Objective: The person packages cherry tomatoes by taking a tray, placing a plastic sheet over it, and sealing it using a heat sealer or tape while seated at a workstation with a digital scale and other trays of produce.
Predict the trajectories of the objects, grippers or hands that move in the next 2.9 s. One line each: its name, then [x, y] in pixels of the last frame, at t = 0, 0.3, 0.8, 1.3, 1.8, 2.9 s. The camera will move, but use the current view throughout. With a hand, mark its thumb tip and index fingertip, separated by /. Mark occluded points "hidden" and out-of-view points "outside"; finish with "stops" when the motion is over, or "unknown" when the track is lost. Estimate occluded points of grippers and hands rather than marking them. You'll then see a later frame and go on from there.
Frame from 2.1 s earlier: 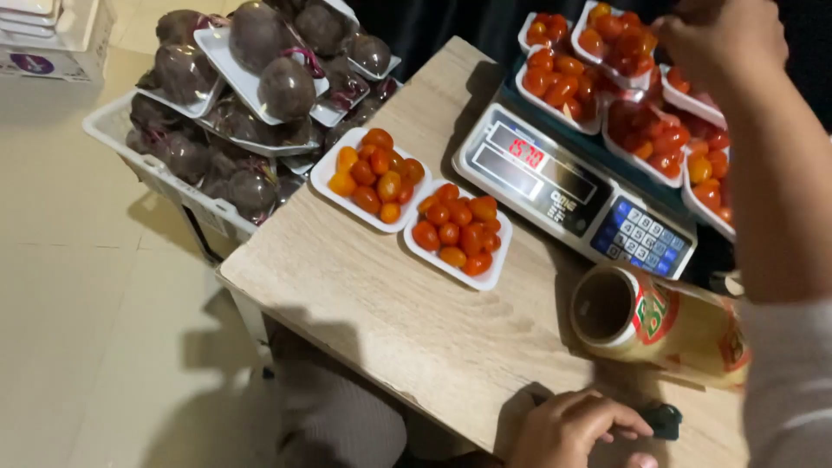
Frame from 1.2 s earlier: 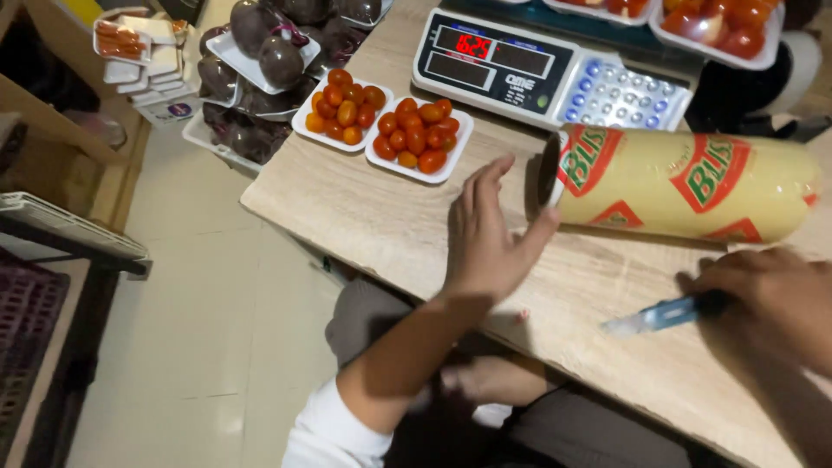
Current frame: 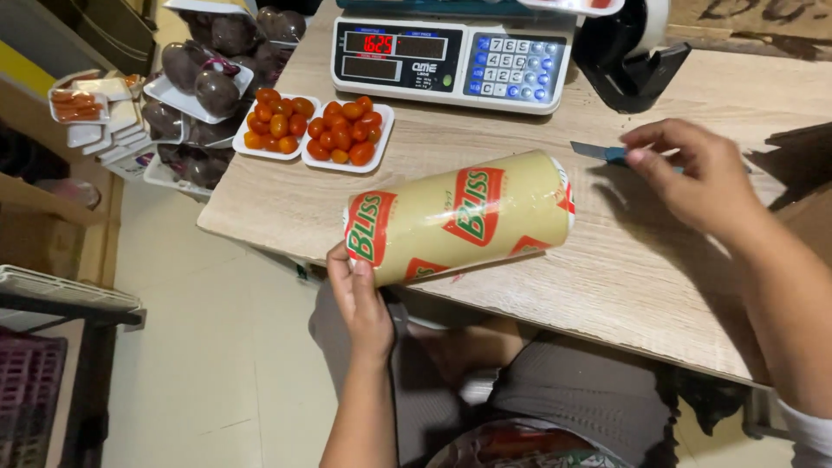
blue utility knife: [627, 156] [716, 173] stops
left hand: [360, 264]/[359, 247] [363, 270]/[362, 248] [360, 269]/[360, 245] [360, 263]/[357, 243] [360, 259]/[359, 241] [492, 201]/[488, 196]
right hand: [631, 157]/[624, 144] [542, 250]/[539, 187] [553, 224]/[527, 188] [572, 217]/[550, 193] [555, 209]/[559, 195] [566, 162]/[557, 174]

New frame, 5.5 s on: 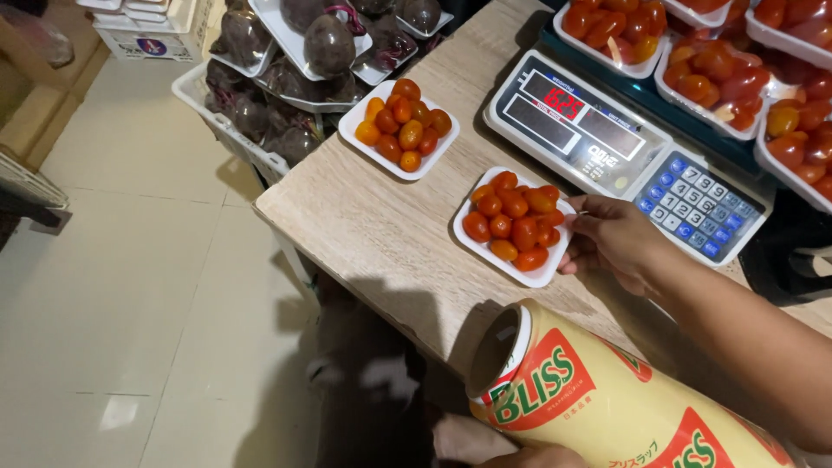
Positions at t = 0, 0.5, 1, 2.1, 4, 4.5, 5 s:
white tray of red cherry tomatoes: [515, 226] [506, 214] [613, 210] [705, 264] [681, 326] stops
yellow Bliss cling film roll: hidden hidden [681, 413] outside stops
right hand: [570, 220]/[554, 214] [559, 209]/[545, 203] [649, 210]/[632, 200] [729, 258]/[724, 249] [751, 279]/[741, 263] [752, 283]/[739, 269] [767, 296]/[753, 267]

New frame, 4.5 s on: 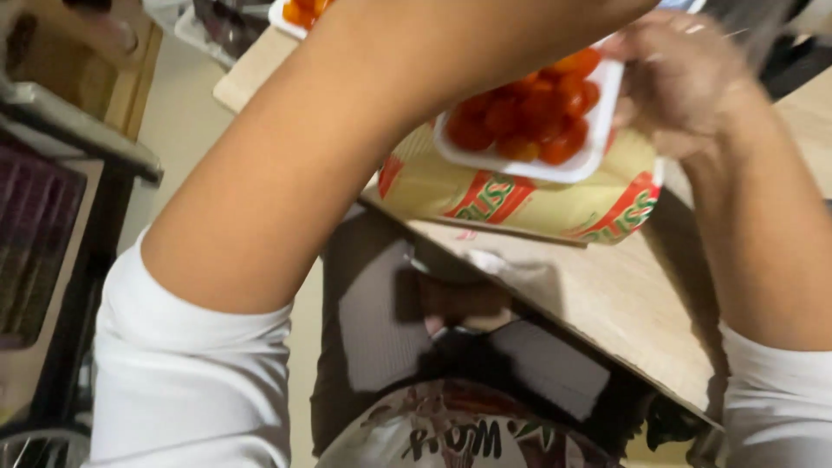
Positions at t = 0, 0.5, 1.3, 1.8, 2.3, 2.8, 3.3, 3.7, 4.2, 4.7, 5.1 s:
white tray of red cherry tomatoes: [526, 110] [520, 112] [513, 122] [511, 121] stops
right hand: [602, 60]/[589, 49] [601, 64]/[590, 38] [637, 23]/[601, 4] [580, 59]/[597, 34] outside outside outside outside outside/[549, 45] outside/[544, 48] outside/[542, 47]

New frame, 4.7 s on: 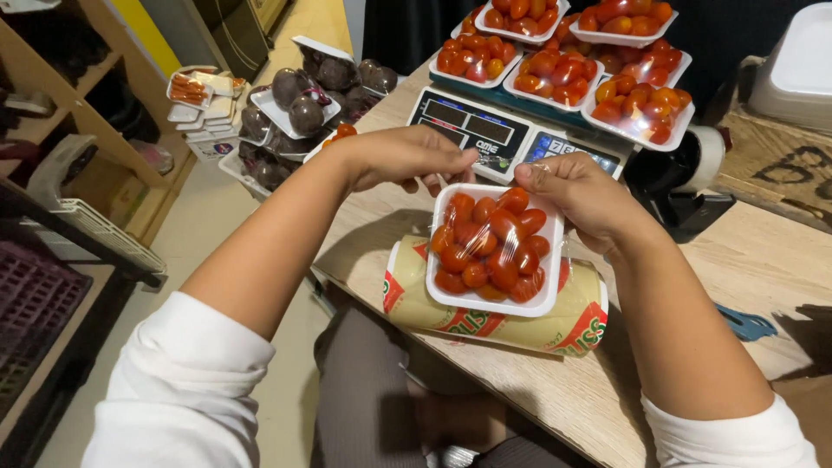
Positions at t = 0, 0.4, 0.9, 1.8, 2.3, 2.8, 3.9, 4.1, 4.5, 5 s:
left hand: [473, 155]/[468, 181] [459, 176]/[452, 182] [442, 159]/[436, 167] [478, 157]/[473, 172] [472, 166]/[449, 197] [468, 141]/[457, 155] [447, 150]/[456, 168] [447, 159]/[451, 182] [446, 168]/[446, 188] [453, 195]/[445, 210]
right hand: [511, 167]/[514, 203] [512, 167]/[512, 202] [511, 171]/[510, 205] [513, 167]/[509, 197] [517, 162]/[513, 191] [521, 169]/[516, 199] [523, 156]/[513, 178] [518, 174]/[509, 170] [529, 185]/[520, 199] [522, 177]/[526, 214]

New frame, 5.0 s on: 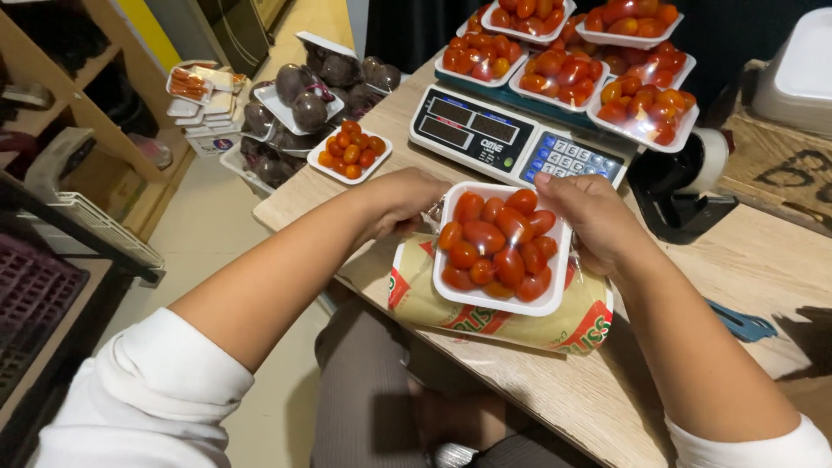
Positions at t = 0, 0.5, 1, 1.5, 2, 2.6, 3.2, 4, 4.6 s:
white tray of red cherry tomatoes: [501, 246] [503, 241] [503, 240] [503, 246] [504, 244] [501, 357] [498, 353] [507, 359] [505, 360]
yellow Bliss cling film roll: [501, 302] [501, 302] [501, 302] [501, 302] [497, 303] [536, 258] stops
left hand: [461, 196]/[453, 210] [469, 213]/[490, 181] [489, 168]/[512, 193] [482, 170]/[501, 191] [486, 171]/[505, 194] [493, 285]/[505, 299] [488, 287]/[506, 305] [501, 283]/[507, 312] [493, 294]/[491, 312]
right hand: [531, 179]/[535, 215] [530, 175]/[531, 207] [525, 169]/[528, 201] [575, 205]/[562, 228] [575, 261]/[573, 251] [612, 228]/[606, 225] [694, 290]/[649, 300] [594, 307]/[521, 317] [565, 317]/[517, 321]

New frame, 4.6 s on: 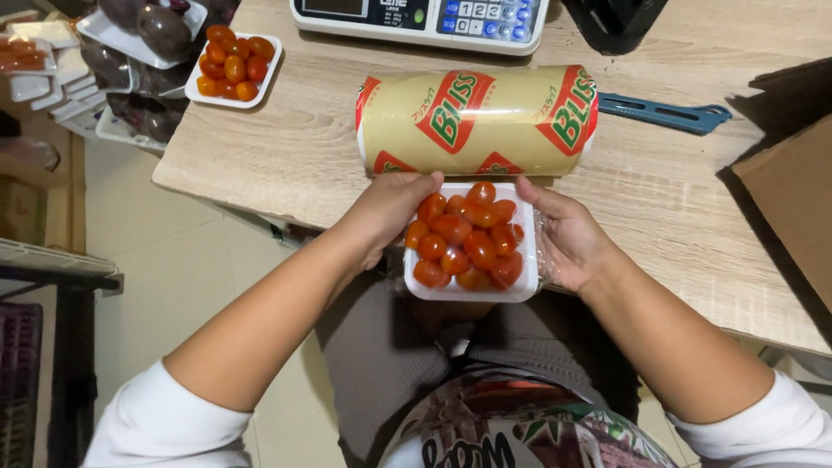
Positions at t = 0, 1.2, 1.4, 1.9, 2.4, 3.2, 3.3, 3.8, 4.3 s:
white tray of red cherry tomatoes: [469, 241] [477, 243] [472, 231] [465, 241] [467, 240] [468, 242] [467, 241] [466, 226] [461, 200]
blue utility knife: [653, 112] [653, 112] [653, 112] [660, 82] [586, 135] [518, 159] [530, 158] [617, 161] [542, 174]
left hand: [439, 179]/[443, 198] [455, 161]/[476, 191] [442, 170]/[471, 178] [436, 176]/[471, 174] [440, 179]/[472, 173] [441, 178]/[475, 171] [440, 178]/[473, 172] [435, 168]/[471, 172] [430, 134]/[470, 153]
right hand: [517, 177]/[470, 199] [515, 172]/[484, 197] [578, 144]/[555, 179] [687, 113]/[674, 99] [642, 126]/[606, 108] [558, 144]/[548, 144] [556, 150]/[554, 148] [644, 194]/[632, 156] [526, 199]/[521, 178]

